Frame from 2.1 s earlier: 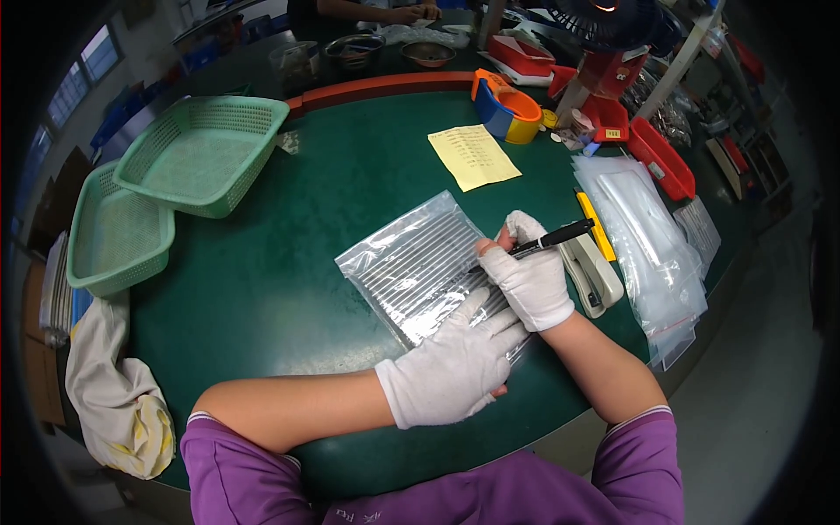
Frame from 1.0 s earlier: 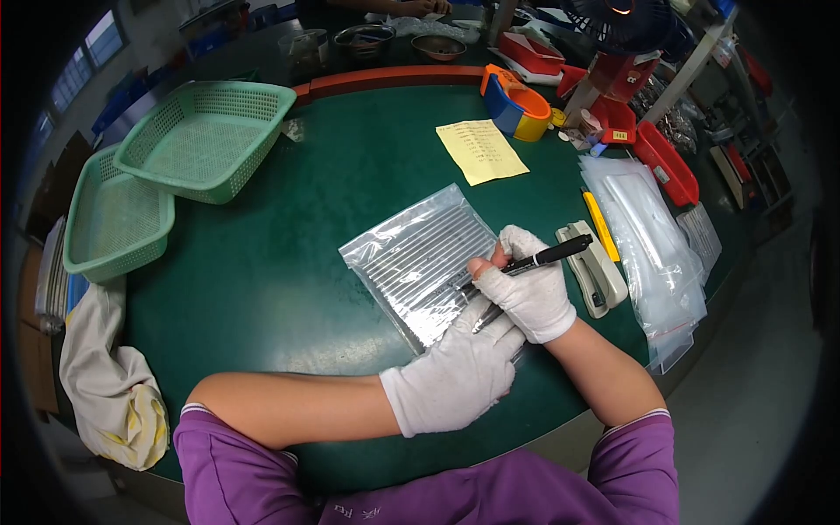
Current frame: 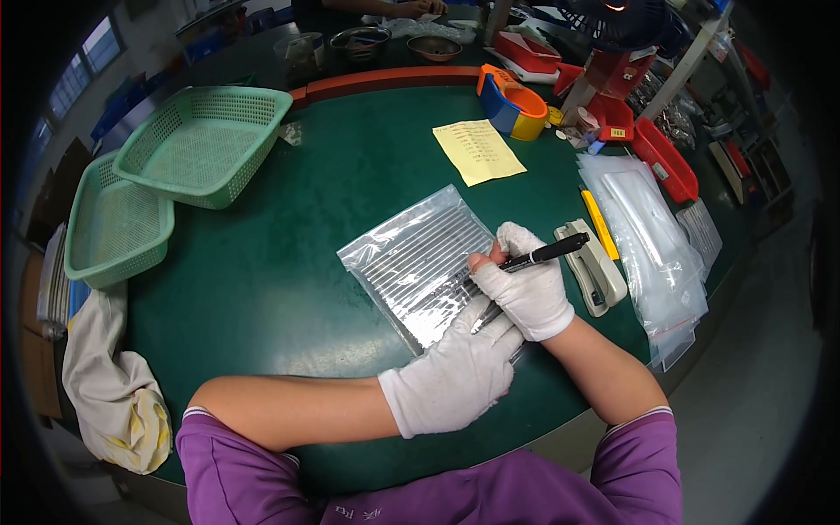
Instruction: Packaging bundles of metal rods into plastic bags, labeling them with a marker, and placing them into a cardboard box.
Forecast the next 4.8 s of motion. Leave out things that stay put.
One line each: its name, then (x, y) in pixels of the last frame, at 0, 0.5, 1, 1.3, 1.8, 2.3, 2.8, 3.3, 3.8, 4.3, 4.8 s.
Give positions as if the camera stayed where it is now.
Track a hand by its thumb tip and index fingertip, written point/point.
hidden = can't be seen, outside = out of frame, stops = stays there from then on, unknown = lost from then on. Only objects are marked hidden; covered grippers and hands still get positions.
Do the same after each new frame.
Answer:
black marker pen: (528, 260) (530, 258) (542, 248) (531, 253) (533, 255) (555, 244) (570, 270) (554, 272) (549, 263) (530, 259) (529, 193)
left hand: (494, 389)/(491, 370) (497, 390)/(494, 366) (498, 393)/(496, 364) (494, 393)/(498, 364) (494, 394)/(495, 366) (500, 390)/(503, 364) (499, 334)/(500, 348) (499, 336)/(501, 355) (499, 330)/(502, 351) (481, 311)/(484, 330) (472, 307)/(480, 304)
right hand: (468, 263)/(493, 265) (469, 262)/(497, 266) (477, 253)/(507, 261) (475, 255)/(501, 261) (475, 257)/(501, 262) (498, 234)/(524, 249) (544, 253)/(551, 274) (507, 320)/(514, 297) (548, 294)/(518, 274) (506, 293)/(504, 271) (514, 211)/(518, 211)

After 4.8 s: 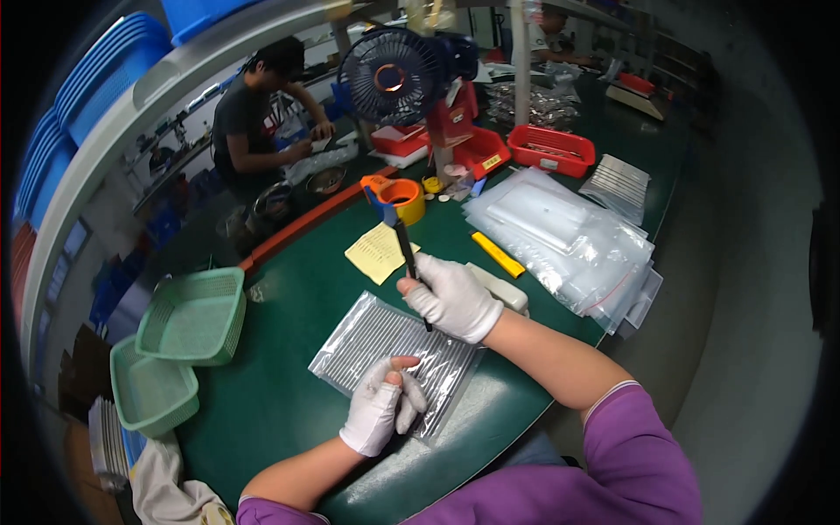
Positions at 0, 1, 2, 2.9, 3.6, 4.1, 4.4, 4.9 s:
black marker pen: (411, 269) (431, 291) stops
clear bag of metal rods: (391, 357) (391, 357) (364, 370) (276, 394) (271, 402) stops
clear bag of metal rods: (617, 188) (631, 192) (623, 170) (707, 191) (356, 377) (384, 407) (391, 403) (399, 412)
left hand: (391, 368)/(413, 364) (310, 349)/(304, 351) (282, 377)/(277, 379) (224, 432)/(222, 437) (216, 418)/(213, 419) (404, 464)/(360, 427) (399, 452)/(385, 451) (422, 462)/(409, 466)
right hand: (400, 289)/(411, 285) (638, 219)/(631, 204) (647, 168)/(644, 167) (735, 110)/(726, 107) (394, 274)/(387, 282) (436, 354)/(434, 357) (471, 361)/(469, 338) (453, 460)/(443, 458)

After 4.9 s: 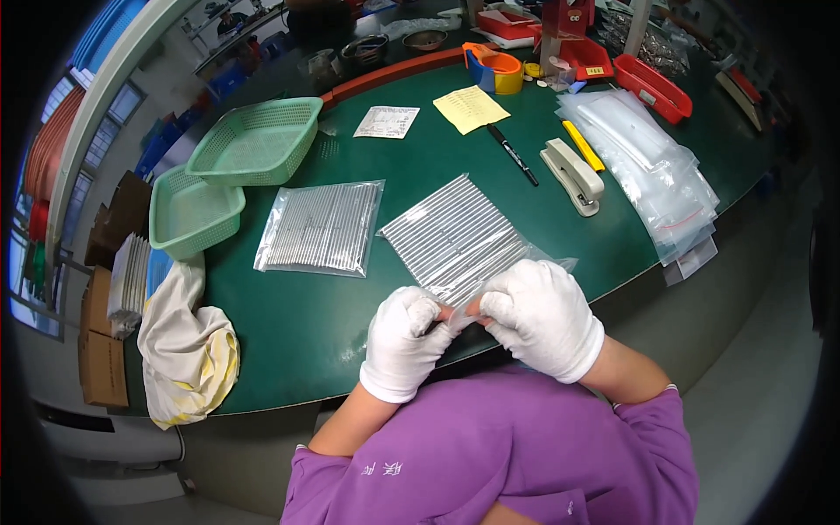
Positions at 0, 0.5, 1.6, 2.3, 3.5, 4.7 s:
clear bag of metal rods: (459, 247) (460, 255) (461, 250) (459, 257) (460, 265) (464, 246)
left hand: (457, 318)/(444, 316) (422, 327)/(416, 329) (454, 327)/(480, 296) (460, 335)/(478, 315) (453, 363)/(447, 351) (424, 279)/(426, 277)
right hand: (491, 321)/(484, 313) (492, 346)/(487, 339) (533, 302)/(540, 301) (527, 318)/(521, 308) (548, 317)/(549, 309) (534, 235)/(540, 233)

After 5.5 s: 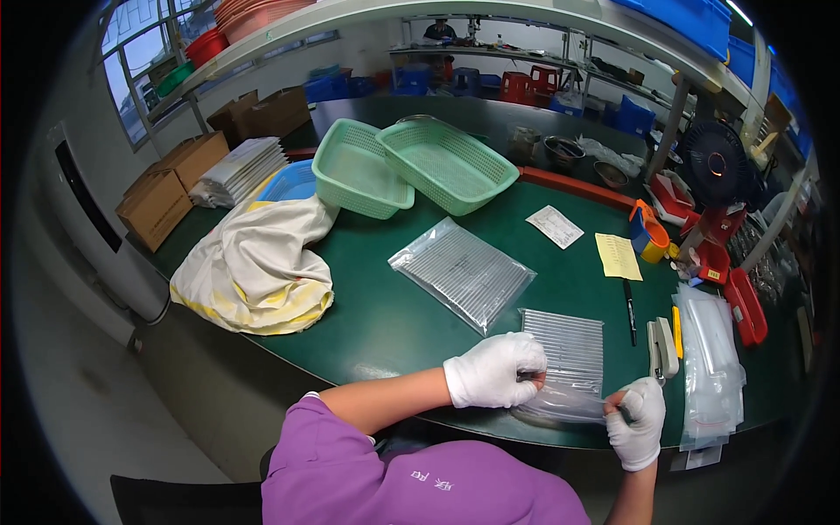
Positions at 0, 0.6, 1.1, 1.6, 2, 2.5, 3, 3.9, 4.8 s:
clear bag of metal rods: (564, 364) (563, 363) (561, 358) (558, 370) (559, 374) (557, 384) (556, 379) (562, 372) (566, 366)
left hand: (535, 384)/(534, 379) (549, 408)/(550, 402) (558, 421)/(561, 409) (492, 427)/(499, 421) (487, 430)/(520, 408) (496, 433)/(522, 422) (510, 439)/(533, 432) (522, 433)/(519, 430) (562, 416)/(548, 422)
right hand: (607, 407)/(616, 405) (591, 414)/(598, 412) (576, 421)/(583, 421) (599, 435)/(608, 440) (585, 437)/(600, 429) (577, 460)/(603, 430) (572, 450)/(580, 440) (602, 434)/(607, 430) (568, 439)/(581, 421)

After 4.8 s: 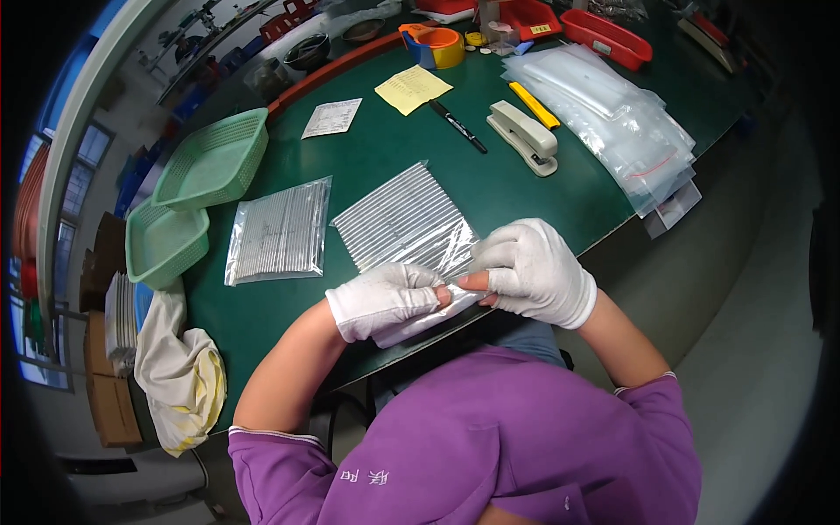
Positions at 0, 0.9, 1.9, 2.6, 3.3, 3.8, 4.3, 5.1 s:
clear bag of metal rods: (411, 240) (410, 247) (417, 228) (406, 231) (404, 231) (393, 229) (385, 227) (384, 241)
beige stapler: (524, 136) (524, 136) (516, 121) (475, 212) (474, 204) (440, 224) (425, 223) (429, 224)
left hand: (451, 292)/(449, 304) (398, 343)/(394, 335) (443, 290)/(432, 293) (447, 302)/(440, 299) (448, 297)/(442, 297) (445, 296)/(434, 290) (433, 299)/(415, 262) (396, 318)/(382, 316)
right hand: (485, 306)/(474, 282) (502, 269)/(508, 262) (522, 136)/(541, 123) (447, 231)/(468, 189) (447, 217)/(466, 184) (418, 241)/(442, 199) (399, 239)/(422, 198) (398, 235)/(411, 190)

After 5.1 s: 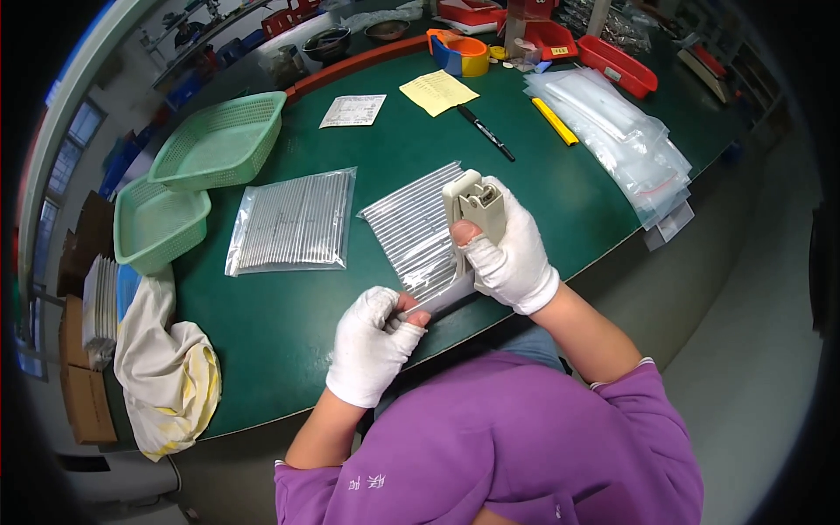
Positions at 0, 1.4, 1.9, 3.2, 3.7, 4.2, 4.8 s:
black marker pen: (486, 133) (486, 133) (486, 133) (486, 133) (486, 133) (486, 133) (488, 105)
clear bag of metal rods: (417, 236) (453, 248) (451, 251) (423, 201) (417, 181) (426, 192) (429, 178)
beige stapler: (475, 220) (573, 150) hidden (576, 168) stops
left hand: (425, 316)/(410, 313) (445, 335)/(446, 324) (434, 343)/(440, 329) (406, 259)/(404, 225) (421, 255)/(414, 209) (456, 276)/(441, 228) (479, 242)/(486, 196)
right hand: (449, 228)/(457, 186) (550, 156)/(556, 130) (543, 220)/(532, 186) (460, 245)/(448, 209) (442, 254)/(437, 206) (479, 259)/(467, 215) (493, 116)/(502, 111)

